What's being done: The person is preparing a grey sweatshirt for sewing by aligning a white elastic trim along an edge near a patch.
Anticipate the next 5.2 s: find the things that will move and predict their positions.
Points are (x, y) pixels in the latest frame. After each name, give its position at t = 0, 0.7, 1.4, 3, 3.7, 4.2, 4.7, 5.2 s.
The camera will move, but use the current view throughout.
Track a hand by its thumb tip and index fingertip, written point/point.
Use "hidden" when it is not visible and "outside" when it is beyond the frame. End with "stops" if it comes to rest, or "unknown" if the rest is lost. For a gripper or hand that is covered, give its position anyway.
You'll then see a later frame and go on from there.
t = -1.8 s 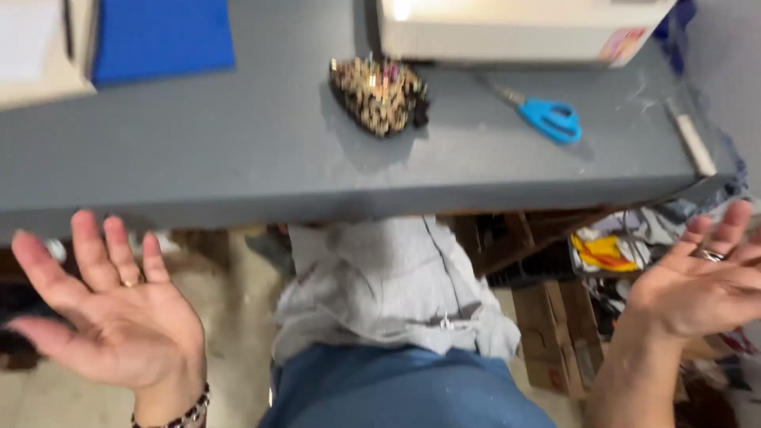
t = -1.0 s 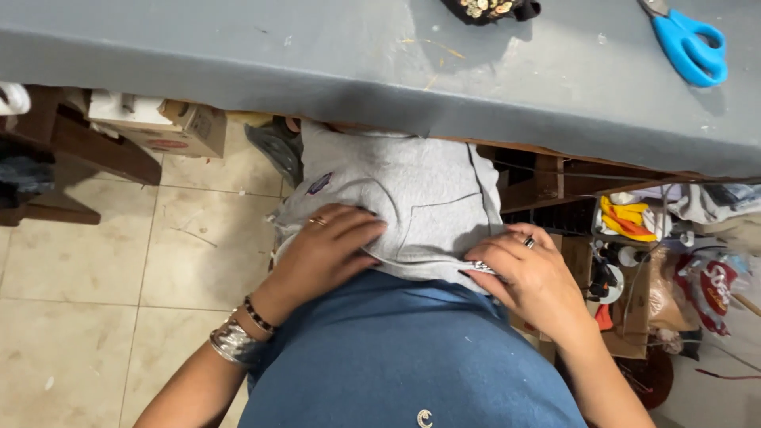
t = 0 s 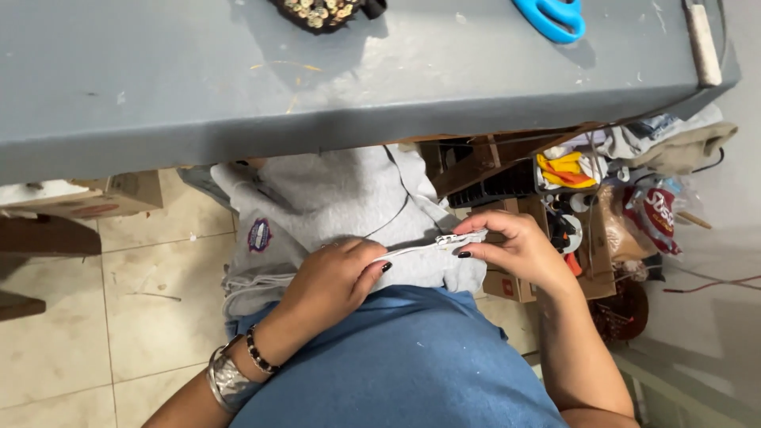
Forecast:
grey sweatshirt with patch: (347, 224) (359, 223) (335, 223) (322, 263) (334, 235) (300, 232) (289, 231) (290, 231)
left hand: (382, 267)/(388, 254) (443, 253)/(443, 241) (443, 267)/(448, 247) (262, 294)/(279, 269) (323, 277)/(334, 269) (326, 292)/(327, 276) (331, 298)/(332, 283) (330, 300)/(333, 285)
right hand: (460, 256)/(456, 232) (505, 221)/(507, 220) (437, 278)/(436, 225) unknown

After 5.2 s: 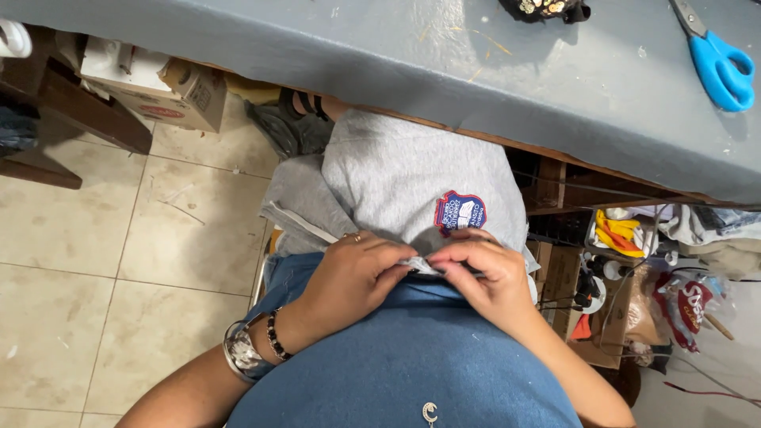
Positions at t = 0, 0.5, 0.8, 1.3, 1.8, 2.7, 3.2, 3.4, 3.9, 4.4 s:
left hand: (408, 268)/(416, 255) (395, 271)/(401, 267) (399, 263)/(411, 254) (405, 267)/(414, 253) (406, 269)/(413, 258) (404, 266)/(411, 247) (405, 268)/(412, 255) stops
right hand: (430, 269)/(430, 260) (432, 271)/(435, 269) (434, 272)/(437, 269) (425, 265)/(422, 260) (421, 272)/(420, 268) (419, 270)/(419, 267) (417, 271)/(416, 265) (417, 274)/(415, 265) (422, 274)/(424, 259) (437, 271)/(444, 271)

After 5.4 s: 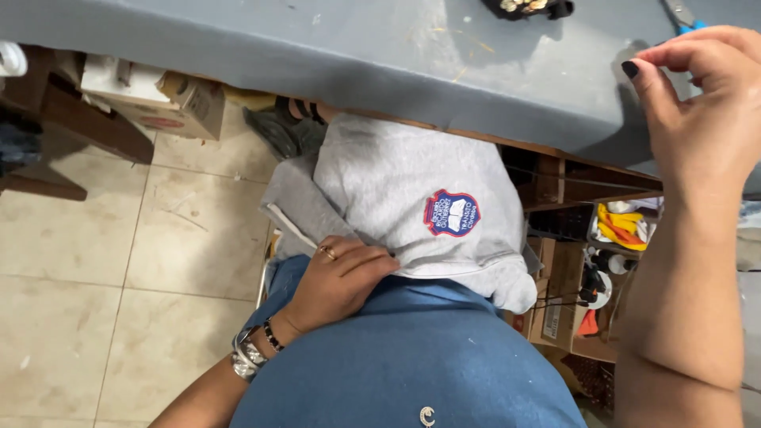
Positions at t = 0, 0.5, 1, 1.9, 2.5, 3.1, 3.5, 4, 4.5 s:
grey sweatshirt with patch: (410, 202) (398, 196) (407, 196) (414, 198) (401, 192) (391, 188) stops
left hand: (386, 267)/(394, 263) (382, 267)/(389, 260) (406, 279)/(410, 273) (390, 265)/(400, 256) (384, 263)/(390, 251) (373, 262)/(375, 258) (370, 258)/(373, 257) (365, 268)/(377, 260) (373, 266)/(374, 262)
right hand: (638, 61)/(653, 54) (423, 272)/(416, 262) (443, 284)/(440, 252) (453, 276)/(448, 273) (414, 262)/(413, 252) (390, 250)/(393, 249) (392, 250)/(389, 251) (383, 257)/(388, 255) (388, 259)/(391, 258)

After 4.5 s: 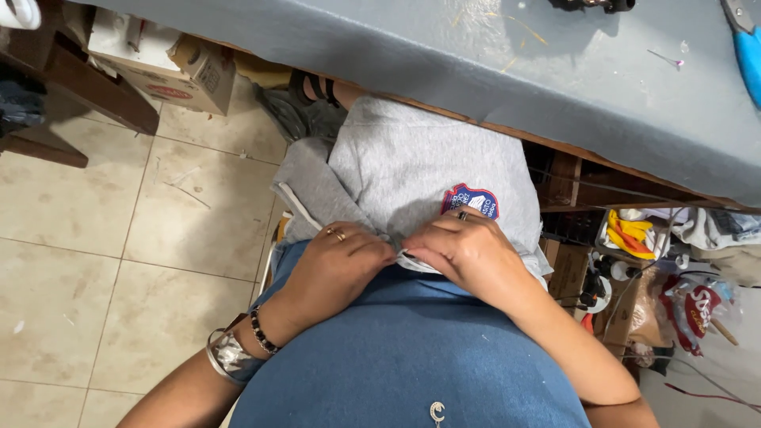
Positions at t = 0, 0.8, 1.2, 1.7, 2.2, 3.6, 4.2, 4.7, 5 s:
left hand: (392, 257)/(392, 253) (405, 261)/(405, 241) (401, 262)/(402, 247) (402, 259)/(404, 245) (399, 257)/(409, 244) (403, 258)/(406, 244) stops

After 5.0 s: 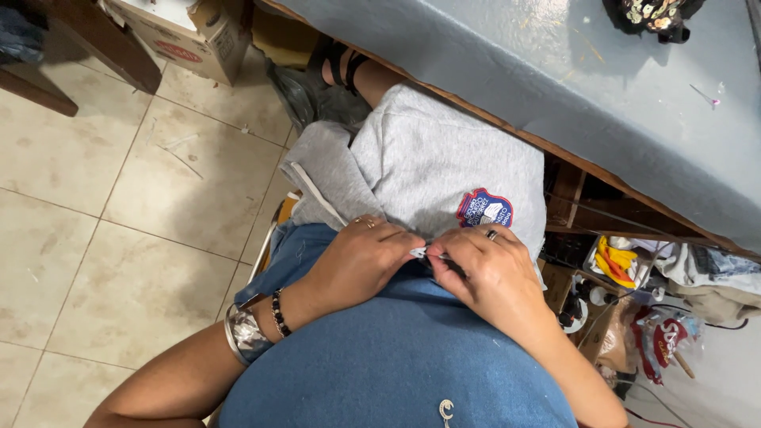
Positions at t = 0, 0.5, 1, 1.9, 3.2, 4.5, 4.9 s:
grey sweatshirt with patch: (434, 181) (435, 180) (436, 183) (448, 186) (448, 197) (447, 202) (452, 209)
left hand: (416, 255)/(418, 245) (416, 255)/(420, 245) (410, 247)/(422, 235) (408, 247)/(420, 234) (389, 249)/(392, 250) (401, 222)/(415, 219) (412, 201)/(427, 194)
right hand: (429, 258)/(437, 253) (427, 253)/(434, 254) (454, 266)/(456, 253) (477, 269)/(478, 257) (507, 295)/(514, 291) (545, 284)/(552, 284) (567, 284)/(564, 276)

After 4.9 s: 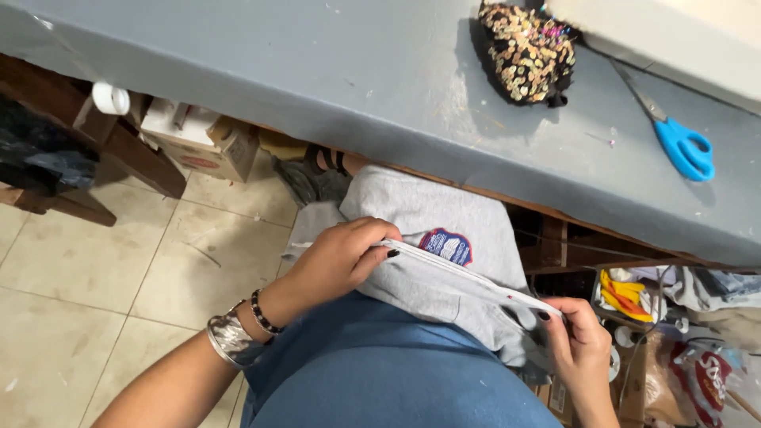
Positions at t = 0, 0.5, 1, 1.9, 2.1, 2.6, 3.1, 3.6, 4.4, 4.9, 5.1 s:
grey sweatshirt with patch: (426, 256) (437, 257) (442, 251) (430, 246) (428, 243) (415, 247) (409, 248) (409, 245) (427, 248) stops
left hand: (385, 251)/(397, 243) (404, 219)/(409, 222) (397, 243)/(406, 232) (396, 242)/(404, 231) (394, 242)/(402, 232) (393, 239)/(392, 234) (394, 241)/(391, 243) (393, 244)/(395, 240) (380, 243)/(387, 235) (374, 271)/(384, 260) (374, 272)/(382, 263)
right hand: (548, 313)/(545, 305) (535, 305)/(526, 299) (508, 315)/(510, 286) (440, 278)/(441, 265) (443, 274)/(442, 266) (430, 260)/(432, 245) (407, 249)/(410, 246) (412, 269)/(421, 268) (457, 288)/(457, 270) (468, 300)/(463, 296) (468, 304)/(464, 300)

